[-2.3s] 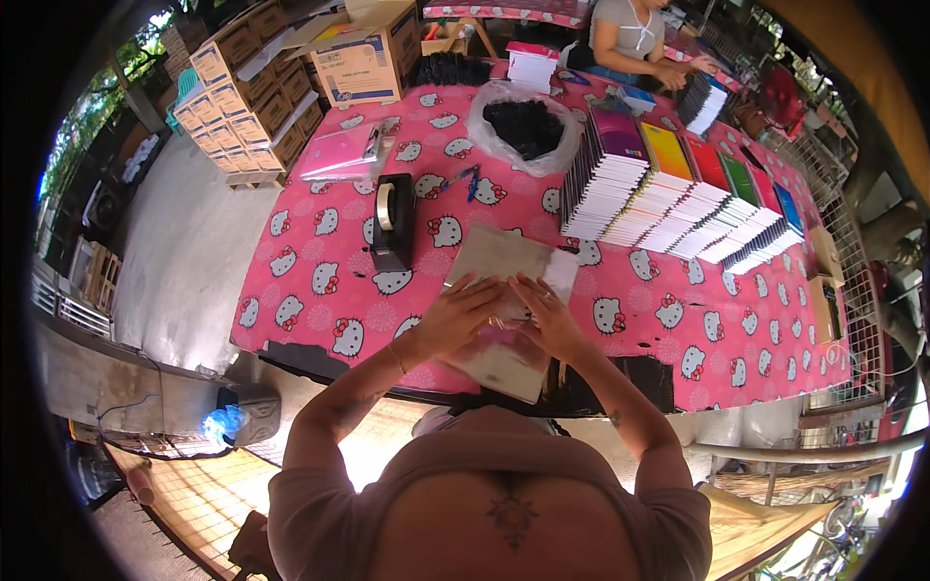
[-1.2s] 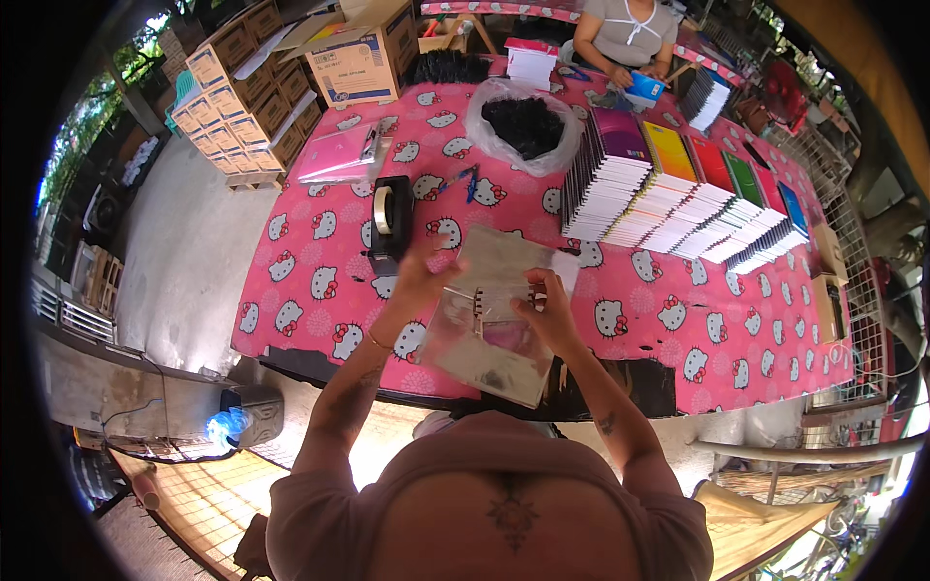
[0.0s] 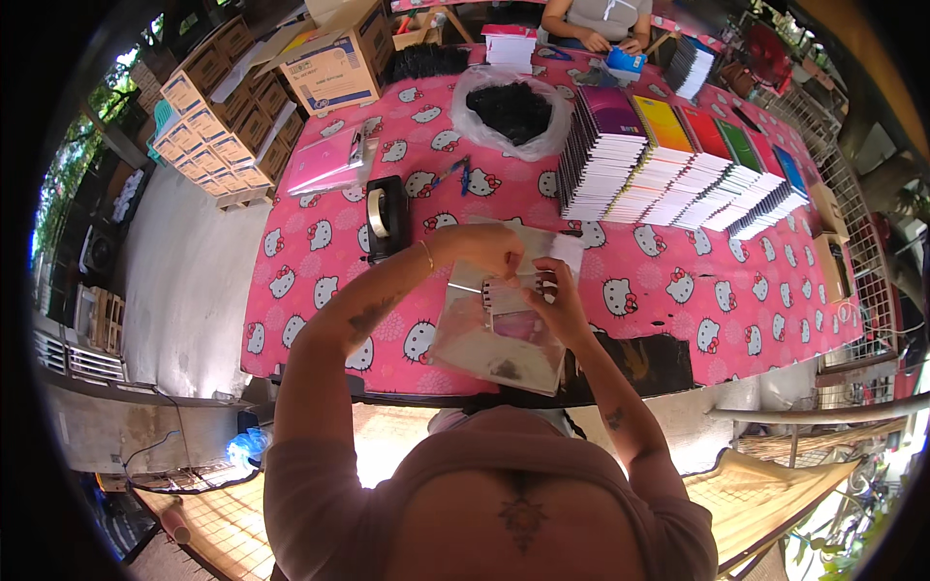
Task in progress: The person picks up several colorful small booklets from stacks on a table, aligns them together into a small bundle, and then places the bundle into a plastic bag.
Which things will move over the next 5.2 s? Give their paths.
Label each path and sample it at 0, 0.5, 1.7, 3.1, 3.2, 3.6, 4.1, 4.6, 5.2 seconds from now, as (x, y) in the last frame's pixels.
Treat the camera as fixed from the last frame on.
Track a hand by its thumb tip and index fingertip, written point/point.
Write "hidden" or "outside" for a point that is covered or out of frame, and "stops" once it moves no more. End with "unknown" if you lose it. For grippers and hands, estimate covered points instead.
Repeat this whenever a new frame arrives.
plastic-wrapped booklet bundle with purple cover: (514, 308) (505, 305) (280, 243) stops
stack of clear plastic sheets: (474, 322) (474, 322) (507, 308) (551, 284) (578, 295) (657, 315) (741, 310) (757, 286) (775, 296)
single clear plastic wrapper: hidden hidden (513, 280) (496, 263) (466, 270) (466, 265) (488, 280) stops
blue-handled scissors: (458, 171) (458, 171) (458, 171) (458, 171) (458, 171) (458, 171) (458, 171) (439, 174) (537, 172)
left hand: (513, 282)/(505, 274) (486, 323)/(479, 289) (550, 274)/(546, 259) (442, 248)/(442, 251) (384, 244)/(385, 248) (471, 215)/(472, 206) (463, 207)/(457, 207) (439, 183)/(432, 180) (540, 203)/(535, 198)
right hand: (521, 292)/(534, 264) (511, 318)/(534, 269) (572, 260)/(581, 252) (611, 272)/(620, 269) (641, 280)/(648, 273) (723, 312)/(727, 314) (792, 325)/(796, 324) (744, 328)/(752, 311) (735, 311)/(741, 298)

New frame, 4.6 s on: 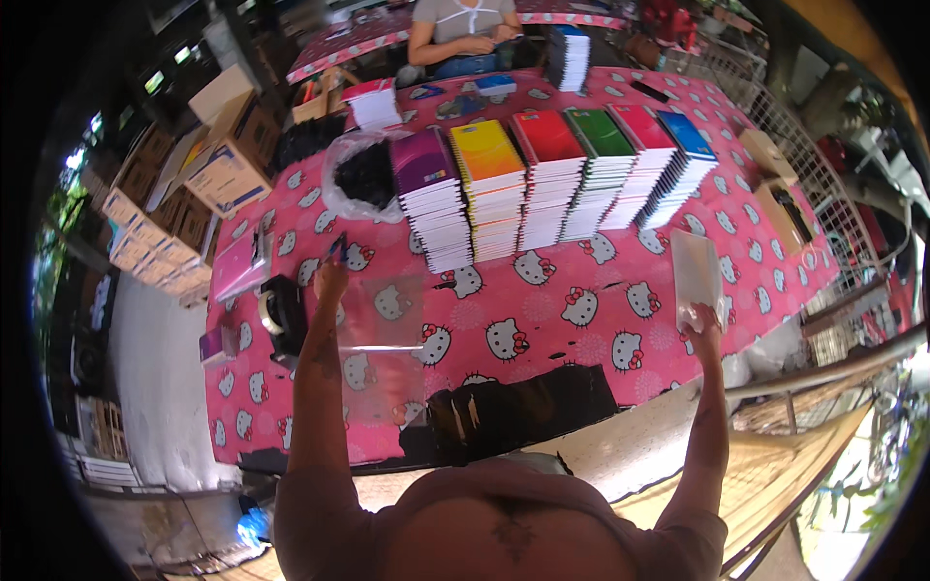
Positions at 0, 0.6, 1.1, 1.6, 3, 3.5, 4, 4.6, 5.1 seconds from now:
stack of clear plastic sheets: (697, 279) (719, 284) stops
blue-handled scissors: (339, 250) (376, 247) (686, 300) (729, 288) stops
pink spiral booklet: (641, 126) (641, 126) (641, 126) (641, 126) (582, 355) (577, 346) hidden hidden hidden
green spiral booklet: (599, 132) (599, 132) (599, 132) (599, 132) (599, 132) (606, 257) (596, 344) hidden hidden
red spiral booklet: (548, 137) (548, 137) (548, 137) (548, 137) (548, 137) (571, 140) (533, 381) stops
red spiral booklet: hidden hidden hidden hidden hidden hidden (556, 137) (587, 355) (601, 348)
yellow spiral booklet: (485, 150) (485, 150) (485, 150) (485, 150) (485, 150) (485, 150) (485, 150) (557, 357) (577, 359)
left hand: (341, 258)/(336, 255) (391, 274)/(391, 267) (518, 343)/(514, 326) (407, 370)/(382, 354) (594, 295)/(582, 292) (557, 168)/(565, 146) (578, 252)/(560, 256) (578, 295)/(553, 295) (590, 172)/(593, 148)
right hand: (692, 328)/(697, 307) (667, 318)/(674, 301) (707, 308)/(701, 299) (735, 286)/(747, 292) (620, 301)/(603, 294) (610, 301)/(600, 284) (569, 193)/(565, 158) (601, 329)/(592, 323) (631, 178)/(626, 143)

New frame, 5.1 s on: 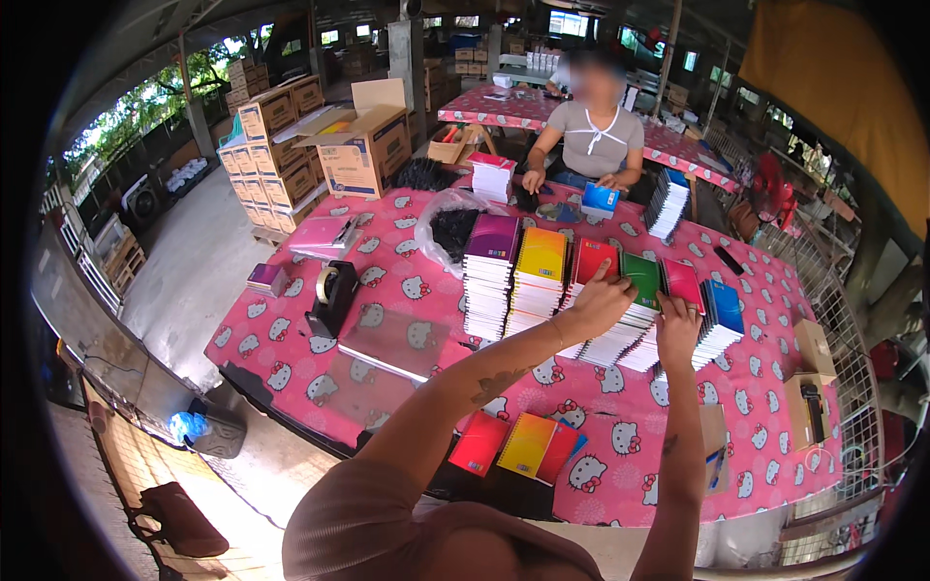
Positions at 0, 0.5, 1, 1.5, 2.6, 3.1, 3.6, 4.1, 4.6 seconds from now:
red spiral booklet: (478, 443) (478, 443) (478, 443) (478, 443) (482, 442) (500, 422) (503, 443) (511, 440) (512, 459)
green spiral booklet: (639, 279) (581, 292) (534, 446) (534, 446) (545, 454) (558, 462) (582, 464) (565, 463) (564, 472)
pink spiral booklet: (682, 285) (644, 376) (558, 462) (558, 462) (539, 487) (533, 487) (558, 455) (544, 451) (547, 454)
left hand: (620, 303)/(631, 284) (556, 317)/(565, 297) (526, 370)/(539, 345) (506, 254)/(512, 242) (479, 438)/(473, 407) (500, 415)/(499, 404) (501, 429)/(502, 424) (508, 426)/(510, 419) (512, 449)/(508, 441)
right hand: (658, 323)/(664, 290) (652, 400)/(655, 376) (695, 357)/(711, 333) (667, 396)/(682, 378) (550, 462)/(586, 447) (557, 470)/(582, 462) (583, 473)/(585, 460) (566, 471)/(570, 461) (562, 478)/(575, 471)

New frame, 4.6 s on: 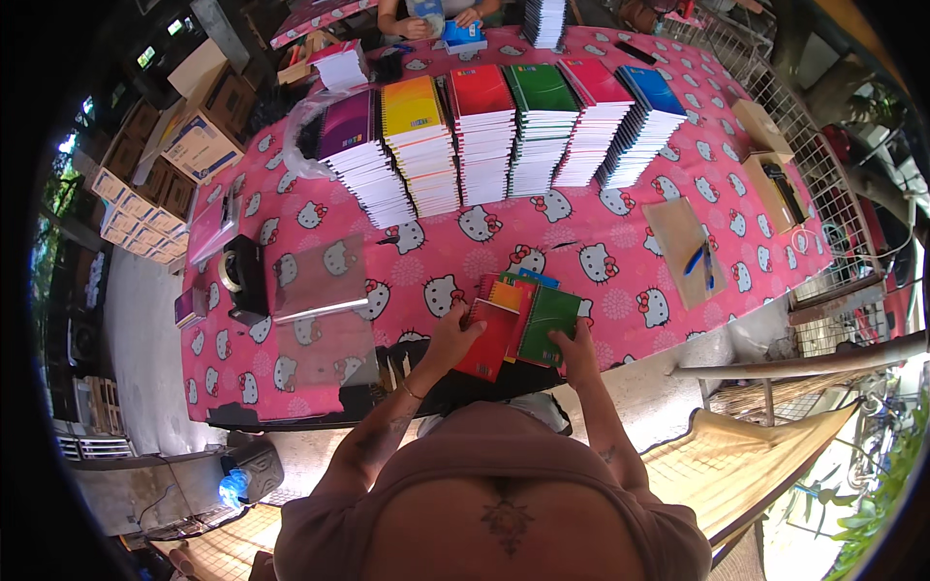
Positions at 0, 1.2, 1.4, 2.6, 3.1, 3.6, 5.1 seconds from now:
red spiral booklet: (487, 340) (481, 301) (483, 287) hidden hidden hidden hidden
yellow spiral booklet: (503, 295) (497, 320) (501, 321) (489, 312) (486, 314) hidden hidden
green spiral booklet: (549, 325) (548, 319) (548, 322) (529, 312) (532, 311) (533, 313) (510, 301)
pink spiral booklet: (522, 315) (521, 312) (521, 314) (506, 300) (504, 311) hidden hidden
left hand: (483, 325)/(476, 318) (485, 290)/(475, 282) (491, 313)/(483, 298) (487, 310)/(478, 293) (476, 194)/(467, 170) (505, 325)/(494, 284) (511, 300)/(491, 271)
right hand: (550, 332)/(560, 318) (544, 329)/(546, 311) (542, 326)/(546, 311) (524, 321)/(551, 303) (525, 321)/(556, 300) (525, 326)/(535, 283) (498, 308)/(520, 264)

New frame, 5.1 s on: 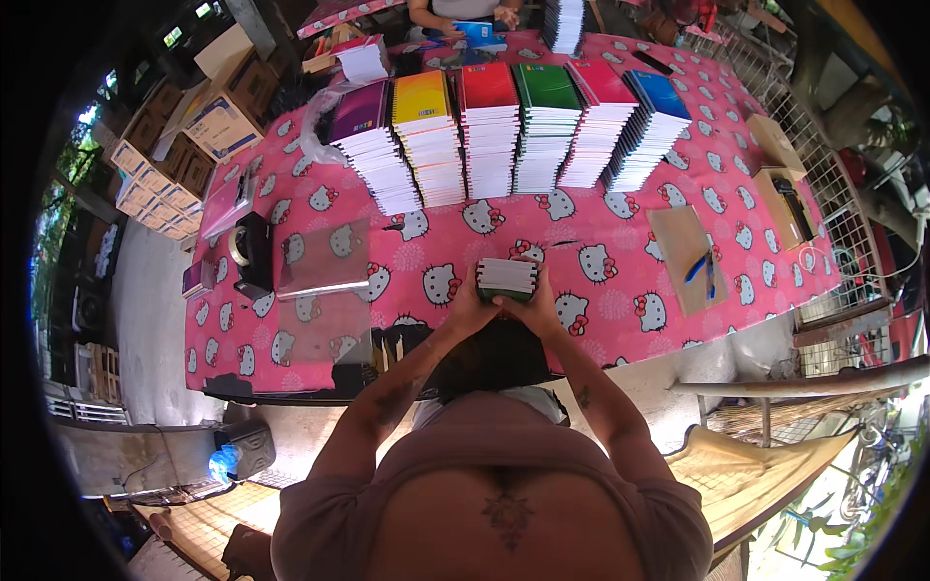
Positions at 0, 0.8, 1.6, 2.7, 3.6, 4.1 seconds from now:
single clear plastic wrapper: (324, 290) (324, 290) (324, 290) (324, 290) (324, 290) (332, 312)
green spiral booklet: (507, 293) (509, 312) hidden hidden hidden hidden
purple spiral booklet: (359, 110) (345, 85) (501, 302) (337, 347) hidden hidden
left hand: (509, 293)/(492, 264) (335, 104)/(331, 90) (504, 363)/(504, 329) (336, 356)/(318, 310) (312, 279)/(320, 294) (308, 290)/(318, 314)
right hand: (495, 299)/(520, 258) (512, 297)/(515, 292) (517, 291)/(522, 289) (315, 359)/(331, 306) (380, 329)/(375, 273) (362, 295)/(374, 284)

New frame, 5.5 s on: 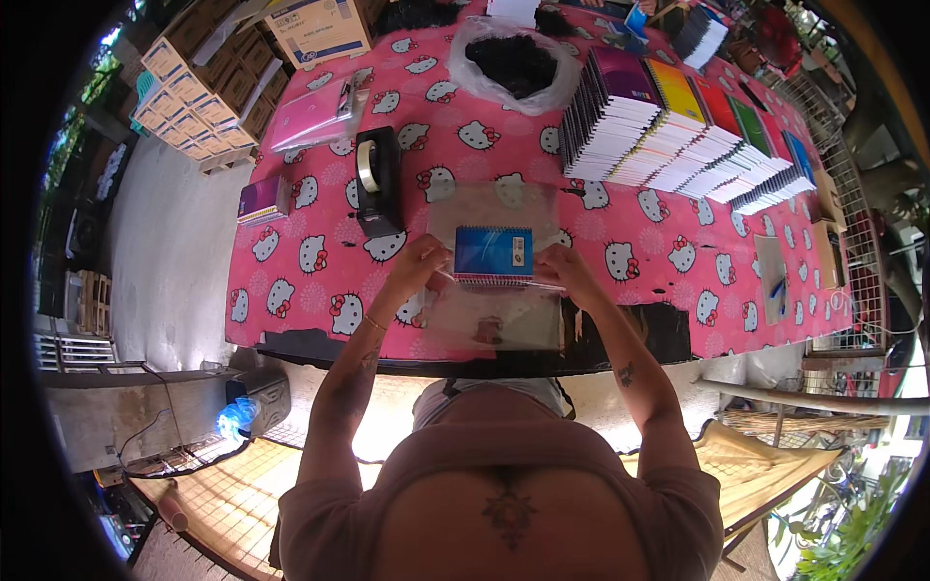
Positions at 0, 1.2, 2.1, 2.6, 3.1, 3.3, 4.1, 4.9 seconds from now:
single clear plastic wrapper: (493, 272) (490, 258) (494, 258) (500, 263) (495, 260) (494, 258) (485, 258) (498, 253)
blue spiral booklet: (494, 253) (493, 247) (498, 244) (510, 242) (496, 241) (497, 237) (492, 246) (489, 245)
left hand: (446, 253)/(444, 253) (405, 255)/(405, 238) (489, 205)/(497, 195) (491, 244)/(498, 234) (491, 258)/(500, 245) (490, 262)/(499, 244) (371, 241)/(374, 238) (364, 233)/(367, 229)
right hand: (545, 252)/(538, 258) (469, 302)/(474, 263) (475, 294)/(473, 260) (473, 291)/(475, 257) (490, 282)/(507, 241) (511, 279)/(510, 247) (505, 278)/(506, 258) (505, 280)/(507, 258)

